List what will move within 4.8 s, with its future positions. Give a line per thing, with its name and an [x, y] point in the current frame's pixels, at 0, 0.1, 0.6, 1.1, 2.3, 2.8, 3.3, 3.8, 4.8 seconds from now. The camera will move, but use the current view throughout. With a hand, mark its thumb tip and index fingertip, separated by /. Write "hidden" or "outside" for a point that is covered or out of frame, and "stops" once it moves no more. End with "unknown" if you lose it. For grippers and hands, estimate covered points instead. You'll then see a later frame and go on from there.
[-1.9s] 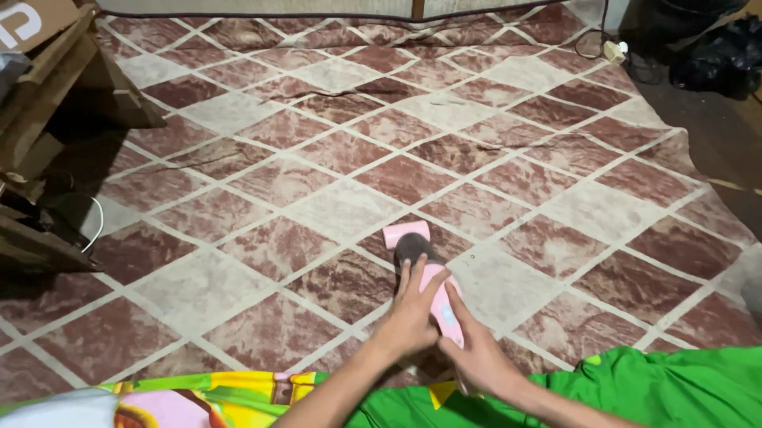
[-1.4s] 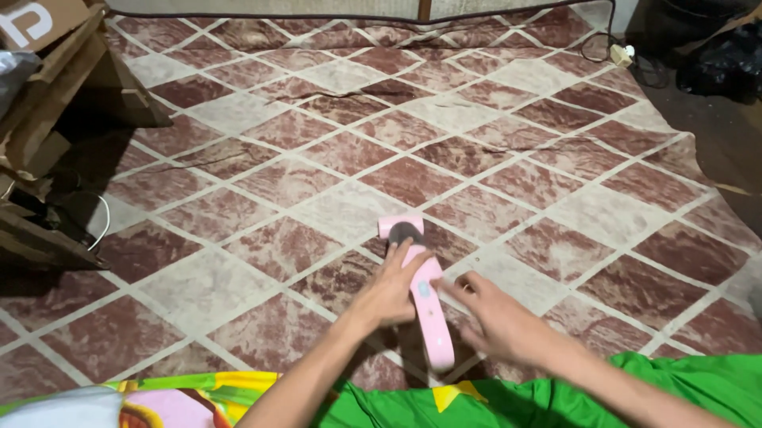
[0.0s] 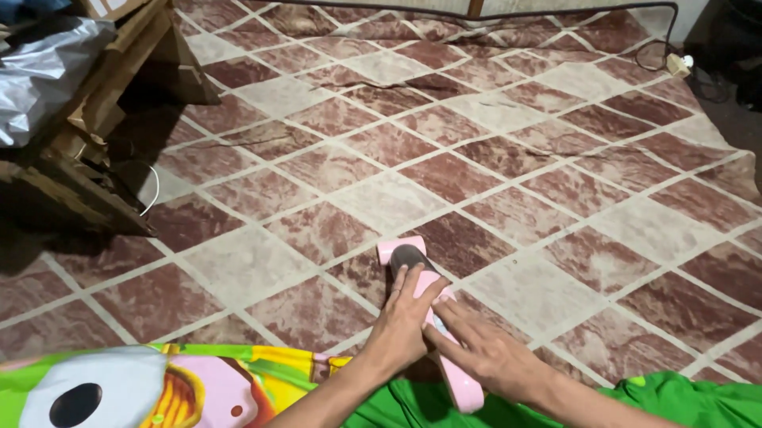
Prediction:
pink handheld vacuum cleaner: [433, 307] [430, 292] [421, 299] [399, 258] [348, 212] [345, 215] [331, 196] [332, 203] [386, 204]
left hand: [426, 329]/[445, 279] [422, 313]/[444, 263] [420, 319]/[431, 268] [401, 280]/[407, 224] [353, 224]/[357, 185] [345, 226]/[345, 189] [326, 206]/[333, 168] [332, 218]/[335, 179] [393, 221]/[393, 185]
right hand: [457, 351]/[429, 324] [455, 330]/[427, 304] [453, 338]/[419, 307] [431, 287]/[397, 265] [381, 242]/[352, 215] [389, 241]/[349, 219] [364, 211]/[327, 189] [367, 227]/[330, 206] [411, 229]/[383, 202]

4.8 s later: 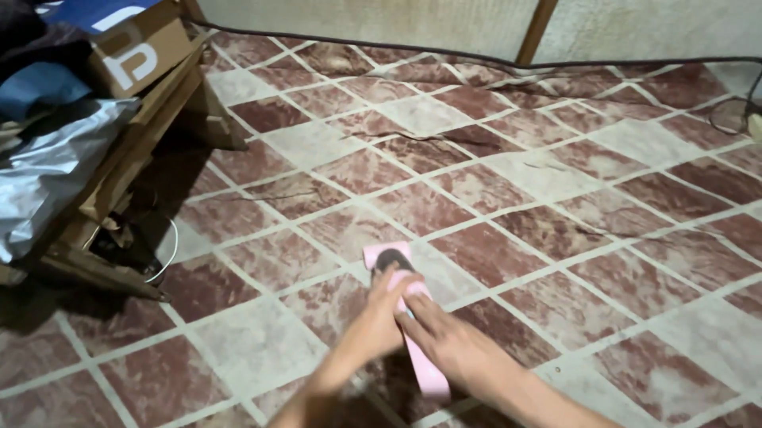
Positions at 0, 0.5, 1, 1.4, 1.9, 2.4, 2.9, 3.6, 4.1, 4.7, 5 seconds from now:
pink handheld vacuum cleaner: [408, 307] [438, 275] [466, 284] [467, 278] [453, 235] [436, 218] [432, 231] [449, 216] [465, 241] [471, 252] [466, 238]
left hand: [415, 322]/[419, 278] [427, 280]/[447, 244] [461, 303]/[478, 258] [463, 292]/[475, 247] [444, 247]/[455, 207] [429, 233]/[437, 187] [431, 245]/[433, 202] [443, 226]/[456, 188] [464, 249]/[476, 210] [473, 274]/[485, 229] [468, 254]/[482, 212]
right hand: [435, 347]/[404, 310] [454, 306]/[432, 272] [493, 337]/[465, 291] [487, 308]/[463, 282] [474, 259]/[445, 235] [461, 250]/[430, 216] [449, 260]/[424, 229] [459, 244]/[445, 209] [483, 272]/[464, 233] [485, 286]/[469, 249] [484, 272]/[465, 232]

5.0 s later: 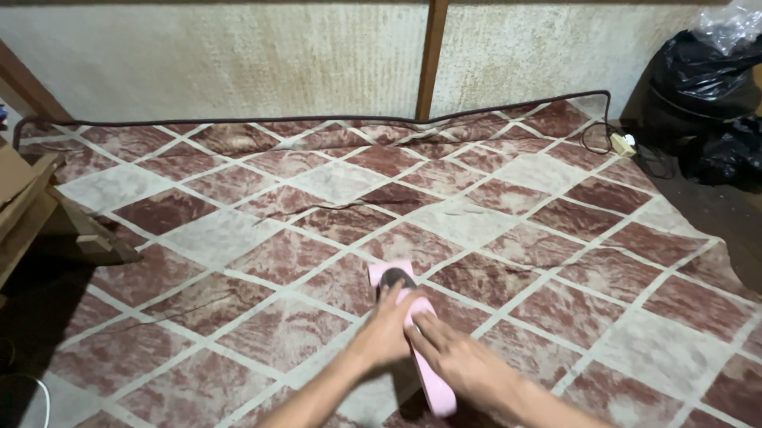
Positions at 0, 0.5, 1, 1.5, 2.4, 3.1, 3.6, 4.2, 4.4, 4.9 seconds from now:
pink handheld vacuum cleaner: [416, 325] [412, 317] [387, 354] [379, 360] [359, 311] [390, 335] [423, 330] [461, 329] [478, 347] [492, 327]
left hand: [421, 340]/[424, 289] [415, 334]/[416, 287] [381, 368]/[385, 312] [382, 375]/[380, 317] [364, 333]/[359, 283] [395, 353]/[394, 297] [426, 351]/[432, 297] [464, 351]/[470, 297] [484, 376]/[486, 314] [501, 351]/[497, 288]
right hand: [443, 362]/[414, 322] [440, 350]/[410, 316] [415, 400]/[379, 357] [411, 399]/[373, 362] [379, 344]/[351, 321] [413, 373]/[388, 339] [443, 371]/[420, 333] [483, 371]/[460, 332] [500, 389]/[478, 350] [512, 376]/[490, 326]

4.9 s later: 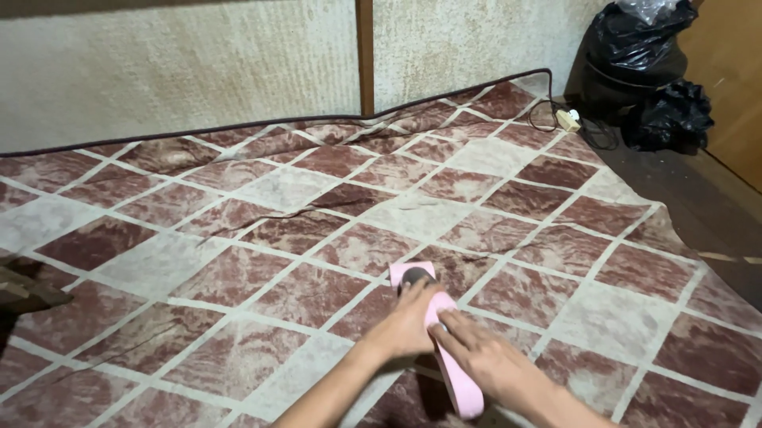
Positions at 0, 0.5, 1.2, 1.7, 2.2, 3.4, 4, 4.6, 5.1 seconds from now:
pink handheld vacuum cleaner: [441, 326] [444, 321] [452, 330] [445, 326] [464, 329] [554, 300] [454, 268] [395, 267] [326, 270]
left hand: [451, 349]/[444, 285] [448, 341]/[446, 286] [460, 353]/[459, 292] [452, 342]/[451, 287] [468, 345]/[473, 291] [556, 319]/[566, 273] [443, 296]/[446, 247] [399, 298]/[387, 243] [331, 293]/[322, 247]
right hand: [463, 373]/[437, 326] [467, 358]/[442, 321] [481, 374]/[448, 329] [471, 364]/[442, 326] [482, 383]/[460, 330] [578, 347]/[553, 302] [481, 301]/[458, 269] [420, 296]/[393, 267] [358, 291]/[321, 276]

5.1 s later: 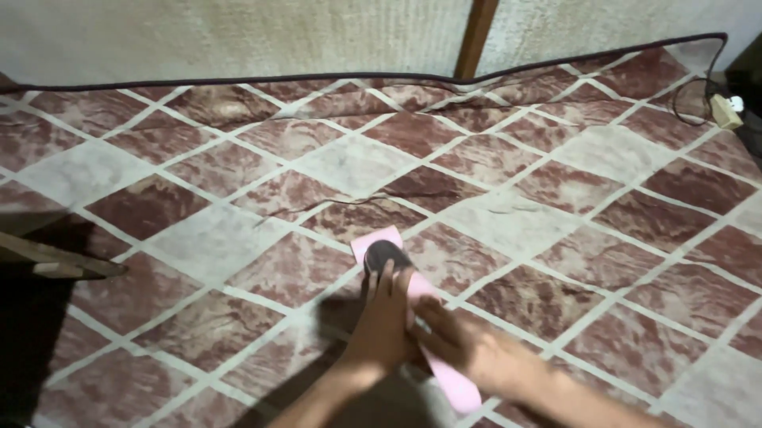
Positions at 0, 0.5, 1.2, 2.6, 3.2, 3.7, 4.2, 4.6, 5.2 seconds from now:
pink handheld vacuum cleaner: [414, 307] [359, 290] [329, 224] [281, 209] [309, 218] [312, 196] [323, 179] [347, 161] [374, 172]
left hand: [414, 330]/[408, 271] [358, 303]/[357, 252] [335, 244]/[325, 193] [286, 224]/[273, 178] [312, 233]/[297, 183] [318, 216]/[306, 166] [324, 185]/[320, 140] [352, 176]/[349, 132] [371, 189]/[377, 152]
right hand: [455, 348]/[412, 324] [412, 323]/[360, 296] [356, 258]/[325, 234] [309, 232]/[273, 210] [347, 232]/[303, 216] [338, 217]/[308, 194] [342, 199]/[314, 174] [363, 184]/[337, 156] [387, 196]/[369, 166]

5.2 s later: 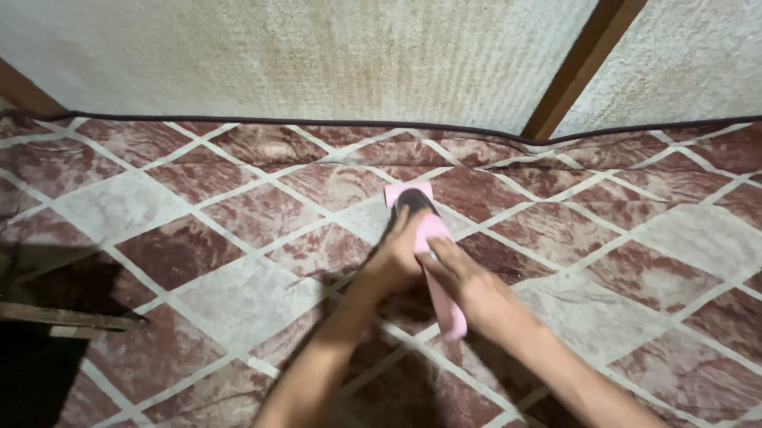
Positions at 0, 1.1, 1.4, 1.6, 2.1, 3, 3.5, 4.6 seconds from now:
pink handheld vacuum cleaner: [430, 250] [480, 306] [477, 268] [500, 320] [526, 306] [672, 326] [745, 356] outside
left hand: [422, 265]/[432, 224] [478, 327]/[475, 260] [479, 279]/[478, 245] [494, 337]/[499, 292] [519, 317]/[529, 266] [645, 341]/[677, 286] [717, 368]/[755, 316] outside
right hand: [447, 283]/[426, 247] [523, 364]/[484, 317] [504, 309]/[478, 274] [535, 371]/[500, 325] [543, 342]/[531, 305] [702, 400]/[681, 329] outside/[761, 360] outside

